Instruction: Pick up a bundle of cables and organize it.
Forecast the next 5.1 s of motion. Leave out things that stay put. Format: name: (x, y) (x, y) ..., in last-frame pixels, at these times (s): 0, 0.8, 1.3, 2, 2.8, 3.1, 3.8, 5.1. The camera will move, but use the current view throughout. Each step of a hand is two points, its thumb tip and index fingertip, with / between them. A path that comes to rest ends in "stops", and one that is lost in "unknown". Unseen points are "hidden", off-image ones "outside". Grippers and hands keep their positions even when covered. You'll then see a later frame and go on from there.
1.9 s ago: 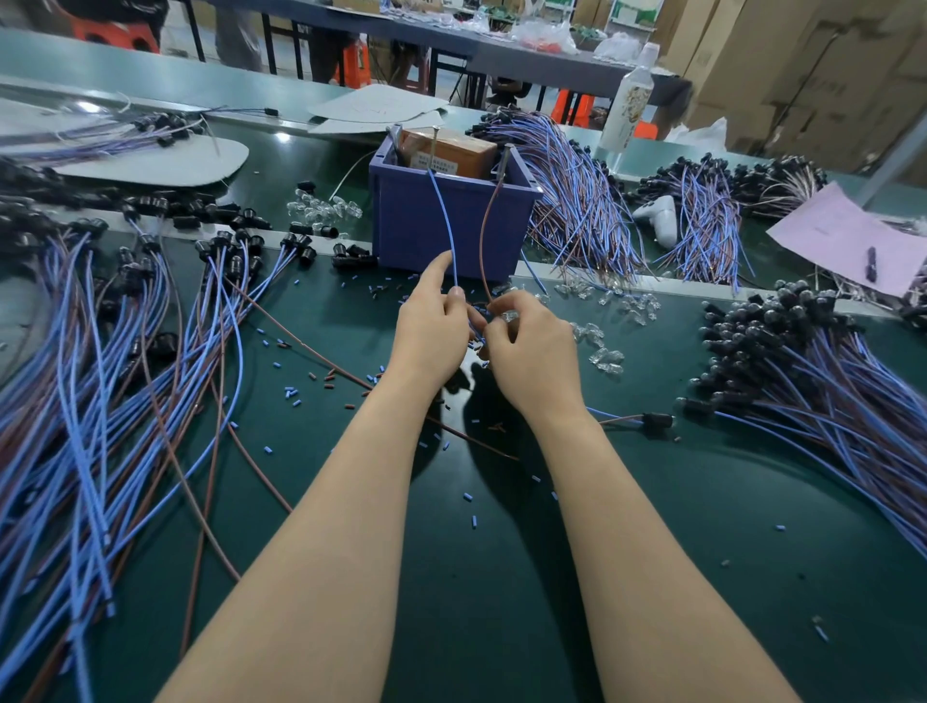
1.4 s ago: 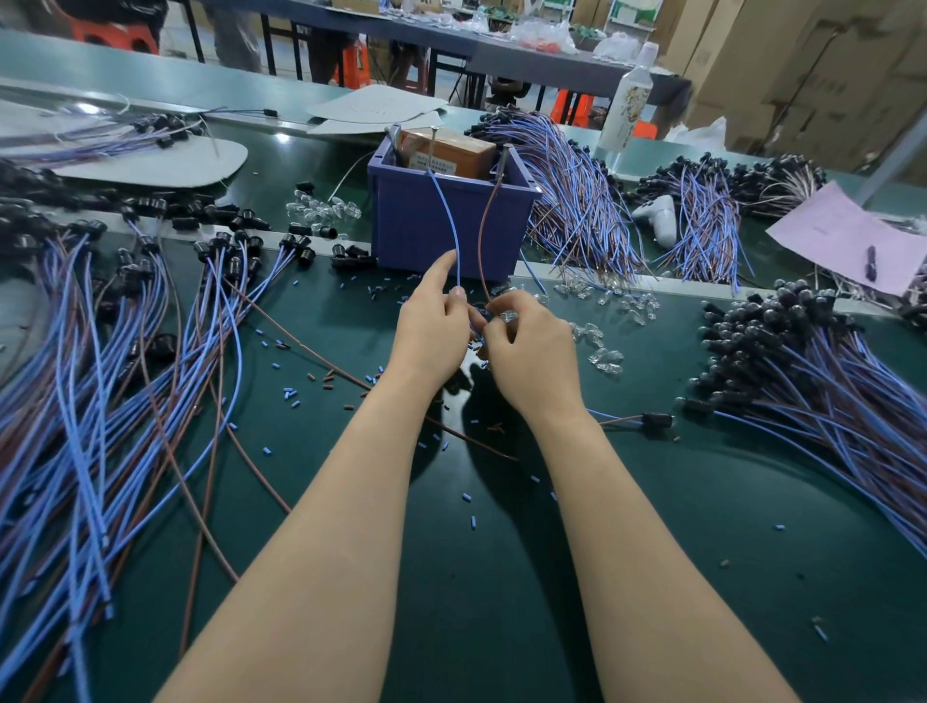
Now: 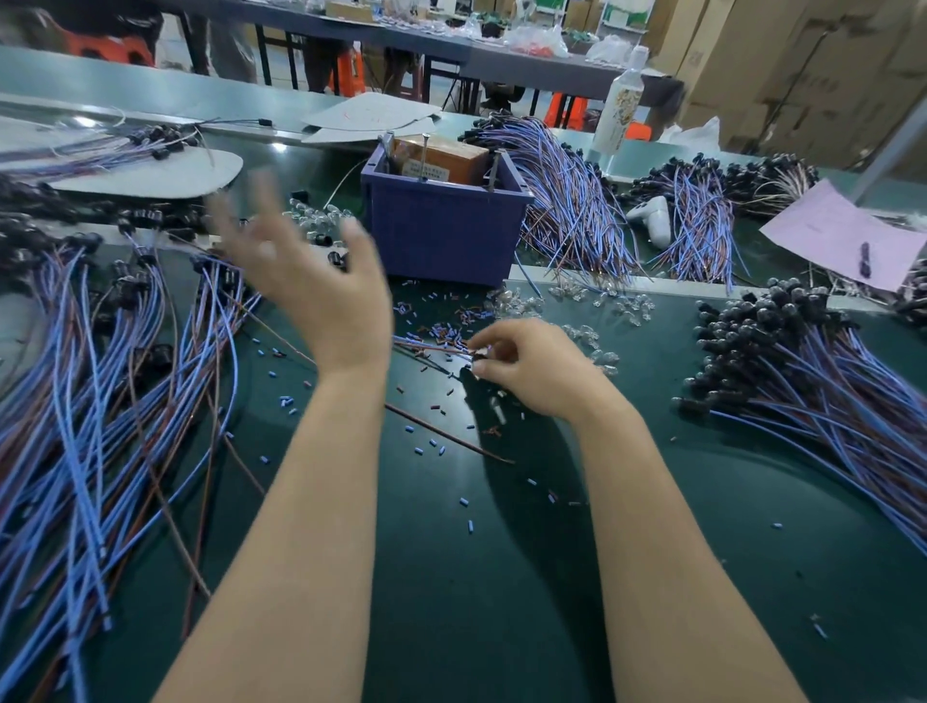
blue and brown cable with black socket: (427, 348) (369, 364) (369, 361) (367, 367) (361, 363) (355, 362) (366, 354) (387, 297)
left hand: (340, 220)/(272, 180) (494, 318)/(493, 328) (500, 315)/(493, 332) (495, 317)/(495, 333) (491, 309)/(497, 319) (496, 314)/(504, 324) (484, 286)/(496, 298) (476, 309)/(499, 293)
right hand: (472, 363)/(466, 349) (499, 300)/(500, 317) (507, 296)/(505, 322) (507, 294)/(505, 317) (507, 293)/(494, 306) (500, 307)/(495, 312) (592, 324)/(592, 312) (506, 290)/(502, 284)

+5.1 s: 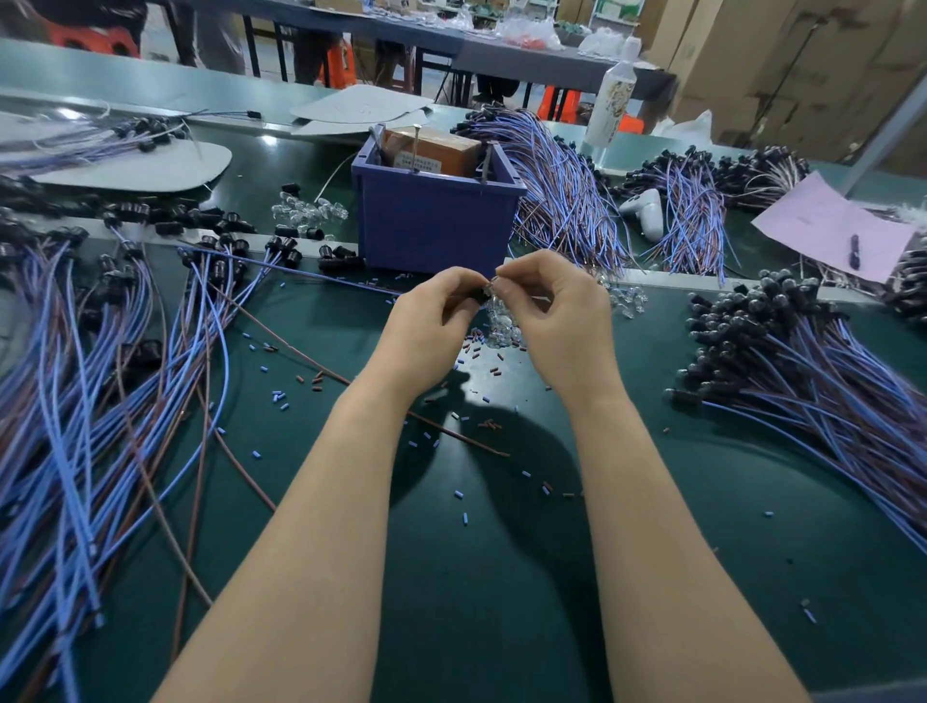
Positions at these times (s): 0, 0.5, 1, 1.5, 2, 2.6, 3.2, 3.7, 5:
blue and brown cable with black socket: (380, 290) (369, 316) (366, 335) (373, 298) (452, 256) (482, 311) (483, 338) (476, 320) (471, 311)
left hand: (470, 301)/(492, 285) (476, 291)/(489, 283) (472, 296)/(482, 298) (502, 254)/(492, 270) (374, 243)/(392, 240) (471, 320)/(491, 326) (440, 285)/(462, 297) (437, 280)/(458, 281) (439, 280)/(460, 280)
right hand: (499, 282)/(495, 276) (500, 284)/(495, 278) (495, 289)/(494, 291) (538, 269)/(535, 272) (648, 279)/(621, 304) (478, 298)/(458, 294) (504, 300)/(514, 260) (495, 286)/(495, 250) (487, 283)/(477, 250)

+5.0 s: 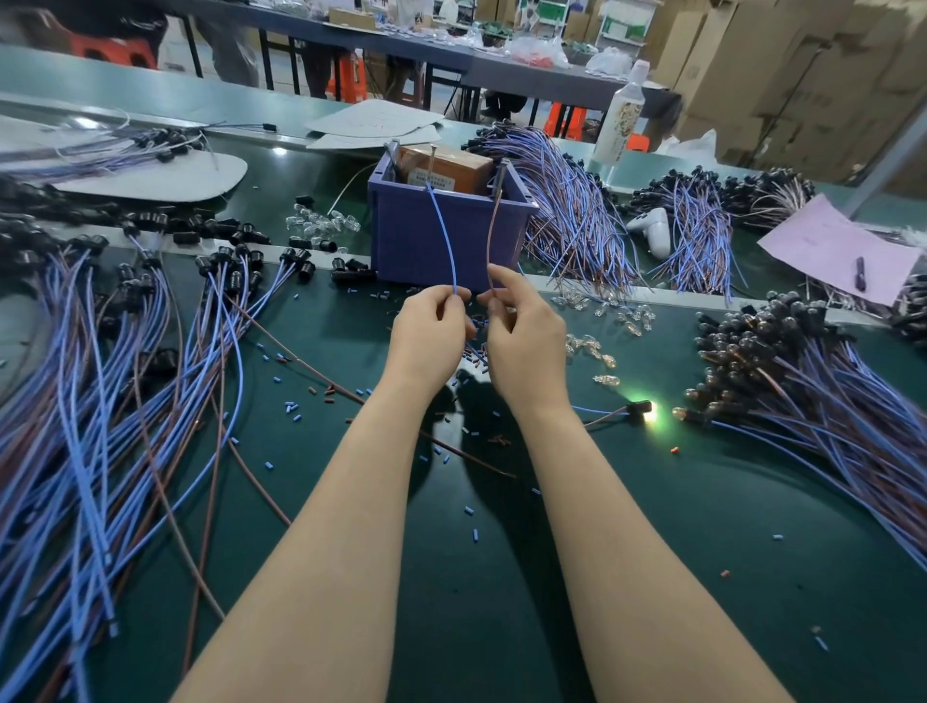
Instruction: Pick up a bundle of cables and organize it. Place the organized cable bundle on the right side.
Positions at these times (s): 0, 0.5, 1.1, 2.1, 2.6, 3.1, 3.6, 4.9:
blue and brown cable with black socket: (482, 326) (565, 324) outside hidden hidden hidden hidden hidden
blue and brown cable with black socket: (326, 381) (326, 381) (326, 381) (326, 381) (353, 352) (382, 320) (401, 334) (602, 285)
left hand: (451, 295)/(472, 296) (589, 200)/(573, 215) (902, 376)/outside (498, 243)/(512, 223) (160, 252)/(157, 226) (290, 279)/(301, 278) (235, 275)/(218, 248) (490, 313)/(500, 321)
right hand: (499, 300)/(489, 266) (573, 272)/(570, 290) outside (498, 328)/(506, 338) (254, 334)/(265, 336) (359, 245)/(351, 250) (387, 255)/(376, 257) (593, 281)/(586, 287)

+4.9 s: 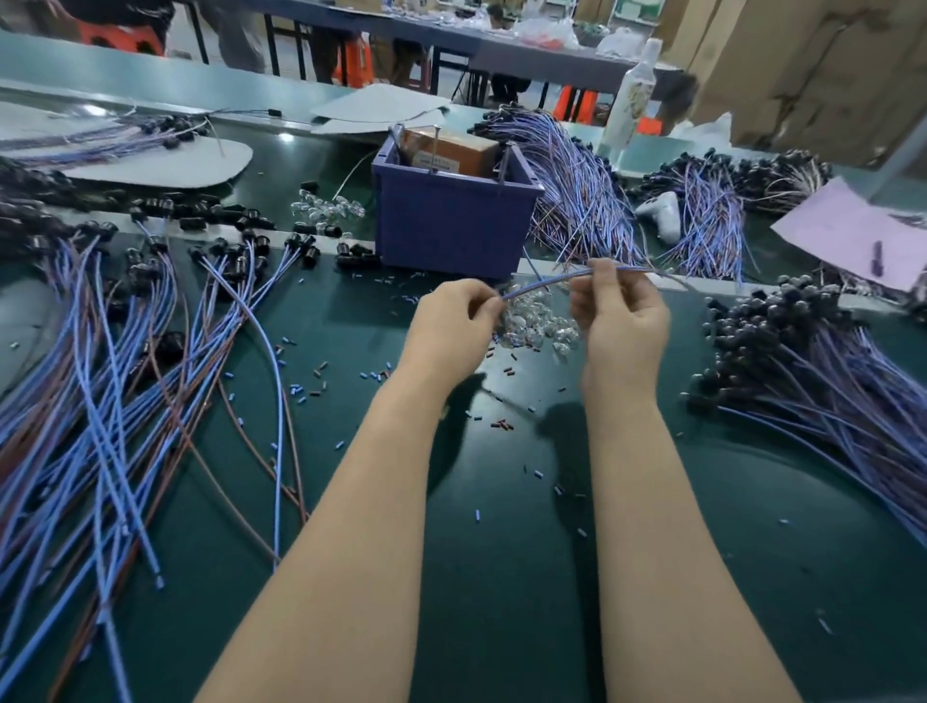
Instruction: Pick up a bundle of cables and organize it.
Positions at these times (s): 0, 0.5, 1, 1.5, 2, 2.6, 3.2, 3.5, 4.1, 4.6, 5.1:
blue and brown cable with black socket: (608, 270) (608, 272) (628, 265) (685, 278) (596, 295) (479, 318) (507, 307) (490, 310) (493, 335) (486, 324) (488, 312)
left hand: (494, 297)/(504, 305) (509, 302)/(521, 311) (512, 296)/(519, 318) (467, 289)/(479, 311) (511, 277)/(532, 288) (376, 254)/(396, 258) (480, 276)/(495, 287) (453, 263)/(471, 268) (433, 267)/(449, 269) (452, 274)/(467, 274) (467, 266)/(482, 265)
right hand: (599, 263)/(592, 269) (544, 276)/(546, 287) (558, 275)/(549, 294) (614, 278)/(605, 291) (523, 284)/(518, 281) (472, 294)/(471, 291) (490, 297)/(475, 304) (480, 299)/(473, 303) (524, 290)/(525, 274) (499, 294)/(497, 272) (488, 291)/(477, 292)

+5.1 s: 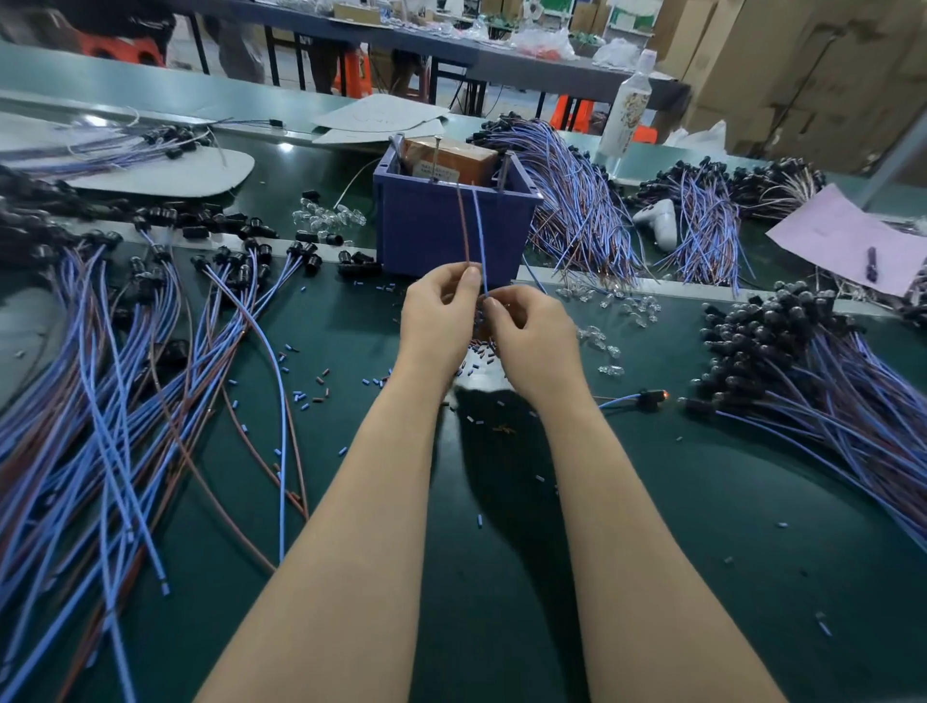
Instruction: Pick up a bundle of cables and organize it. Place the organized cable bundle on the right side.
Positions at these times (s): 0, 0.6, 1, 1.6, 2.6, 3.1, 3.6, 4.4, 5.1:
blue and brown cable with black socket: (488, 319) (888, 270) outside hidden hidden hidden hidden hidden hidden
blue and brown cable with black socket: (280, 377) (280, 377) (280, 377) (280, 377) (387, 278) (589, 287) (629, 291) (679, 325) (518, 317)
left hand: (467, 273)/(482, 273) (713, 236)/(749, 320) (869, 373)/(897, 390) (723, 293)/(748, 297) (347, 206)/(365, 215) (524, 298)/(539, 300) (501, 310)/(512, 312) (456, 293)/(467, 306) (440, 277)/(454, 287)
right hand: (488, 298)/(478, 299) (891, 240)/(852, 246) outside (753, 340)/(750, 334) (395, 219)/(397, 220) (541, 284)/(530, 299) (546, 293)/(542, 303) (632, 307)/(626, 313) (517, 276)/(506, 307)

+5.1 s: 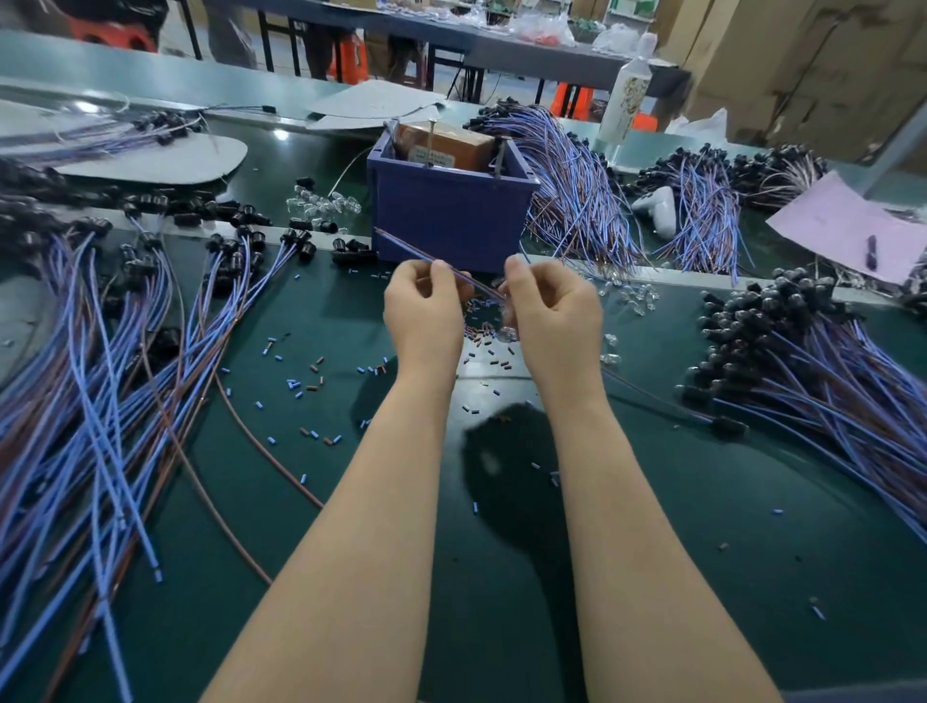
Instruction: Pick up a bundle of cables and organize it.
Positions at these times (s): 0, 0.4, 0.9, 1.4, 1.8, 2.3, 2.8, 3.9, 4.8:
blue and brown cable with black socket: (514, 304) (502, 310) (504, 337) (487, 321) (485, 320) (482, 322) (483, 322) (820, 210) (890, 429)
left hand: (435, 264)/(450, 273) (447, 260)/(456, 264) (438, 268)/(451, 272) (448, 274)/(455, 264) (446, 273)/(455, 260) (449, 274)/(455, 261) (450, 277)/(461, 273) (762, 153)/(719, 146) (830, 374)/(842, 417)
right hand: (514, 262)/(502, 294) (496, 299)/(481, 303) (555, 291)/(552, 282) (503, 295)/(504, 269) (500, 298)/(494, 274) (498, 300)/(491, 278) (495, 298)/(484, 288) (767, 210)/(752, 228) (922, 435)/(912, 425)

